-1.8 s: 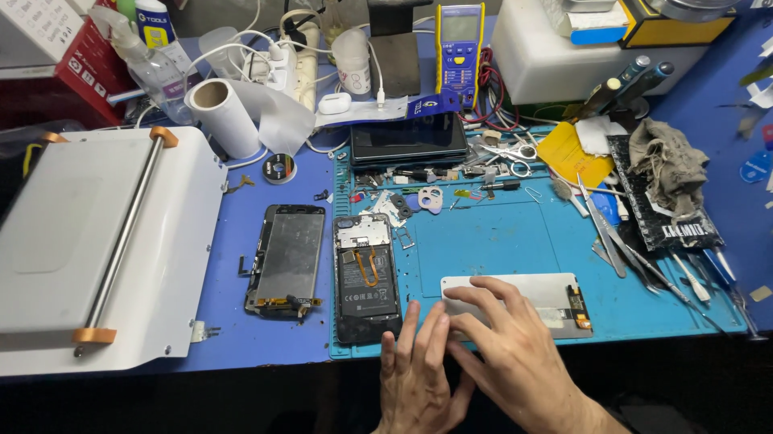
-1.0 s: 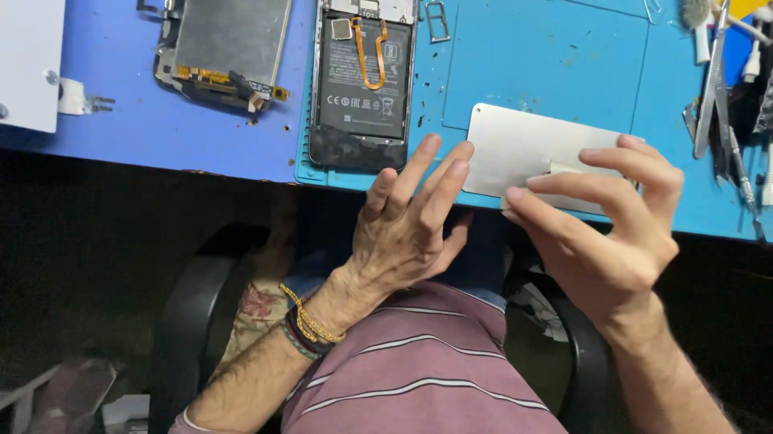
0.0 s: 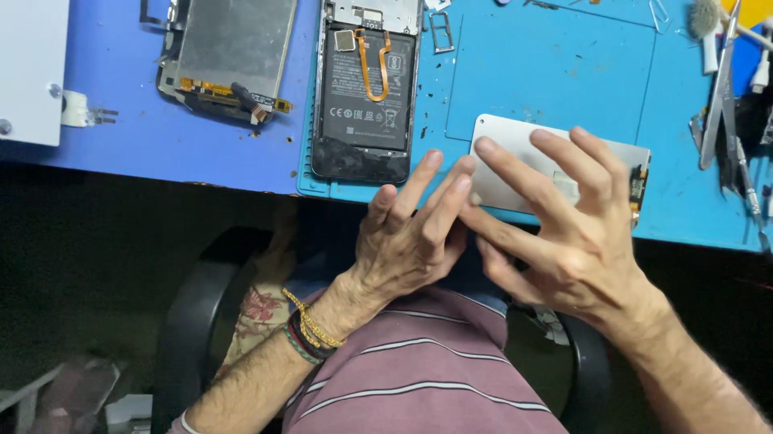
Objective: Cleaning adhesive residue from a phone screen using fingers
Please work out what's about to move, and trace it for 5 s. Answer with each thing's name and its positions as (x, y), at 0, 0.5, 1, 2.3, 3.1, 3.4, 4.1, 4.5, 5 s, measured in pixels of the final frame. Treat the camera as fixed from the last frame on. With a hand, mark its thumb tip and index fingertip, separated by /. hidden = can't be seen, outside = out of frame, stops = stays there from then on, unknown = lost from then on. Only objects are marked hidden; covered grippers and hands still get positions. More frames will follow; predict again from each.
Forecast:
small whitish wad of adhesive residue: (476, 199) (475, 198) (500, 199) (490, 190) (496, 193) (505, 197) hidden hidden hidden
left hand: (464, 205)/(463, 187) (467, 212)/(466, 188) (459, 205)/(467, 185) (459, 207)/(466, 189) (457, 206)/(467, 187) (456, 206)/(469, 187) (470, 229)/(464, 191) (469, 222)/(463, 197) (472, 235)/(462, 190)
right hand: (478, 233)/(456, 199) (479, 230)/(456, 210) (519, 245)/(490, 218) (507, 226)/(485, 203) (526, 195)/(530, 194) (516, 192)/(522, 190) (481, 236)/(481, 185) (501, 252)/(498, 211) (484, 249)/(477, 198)

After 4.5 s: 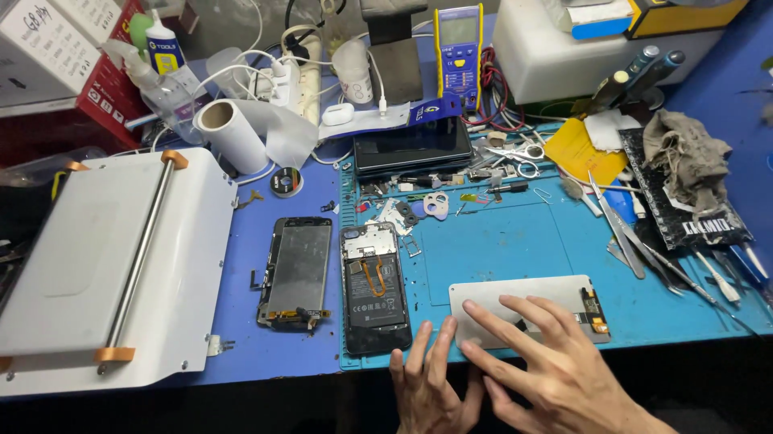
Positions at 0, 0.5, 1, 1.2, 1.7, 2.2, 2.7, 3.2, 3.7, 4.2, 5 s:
right hand: (485, 378)/(465, 347) (472, 378)/(450, 341) (493, 382)/(465, 355) (491, 381)/(462, 352) (474, 381)/(445, 348) (486, 383)/(459, 353) (506, 380)/(468, 351) (486, 381)/(458, 348) (504, 350)/(471, 335) (484, 362)/(460, 346) (491, 387)/(457, 352)

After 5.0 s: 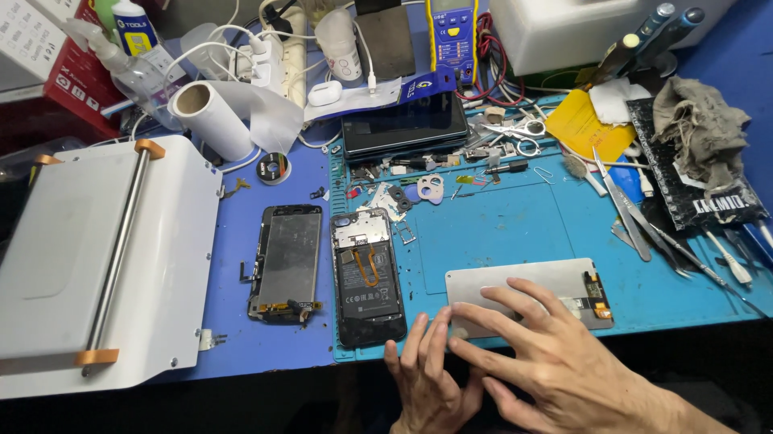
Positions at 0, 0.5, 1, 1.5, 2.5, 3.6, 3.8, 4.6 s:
small whitish wad of adhesive residue: (459, 333) (463, 326) (466, 320) (467, 319) hidden (460, 328) (456, 326) (479, 319)
left hand: (478, 356)/(443, 330) (469, 367)/(442, 331) (472, 353)/(445, 331) (470, 352)/(445, 330) (448, 343)/(445, 321) (456, 351)/(445, 322) (462, 341)/(445, 322) (453, 344)/(463, 328)
right hand: (484, 378)/(449, 343) (467, 380)/(442, 345) (479, 346)/(471, 332) (482, 339)/(469, 330) (464, 339)/(447, 334) (469, 368)/(446, 338) (467, 363)/(446, 340) (484, 314)/(477, 314)

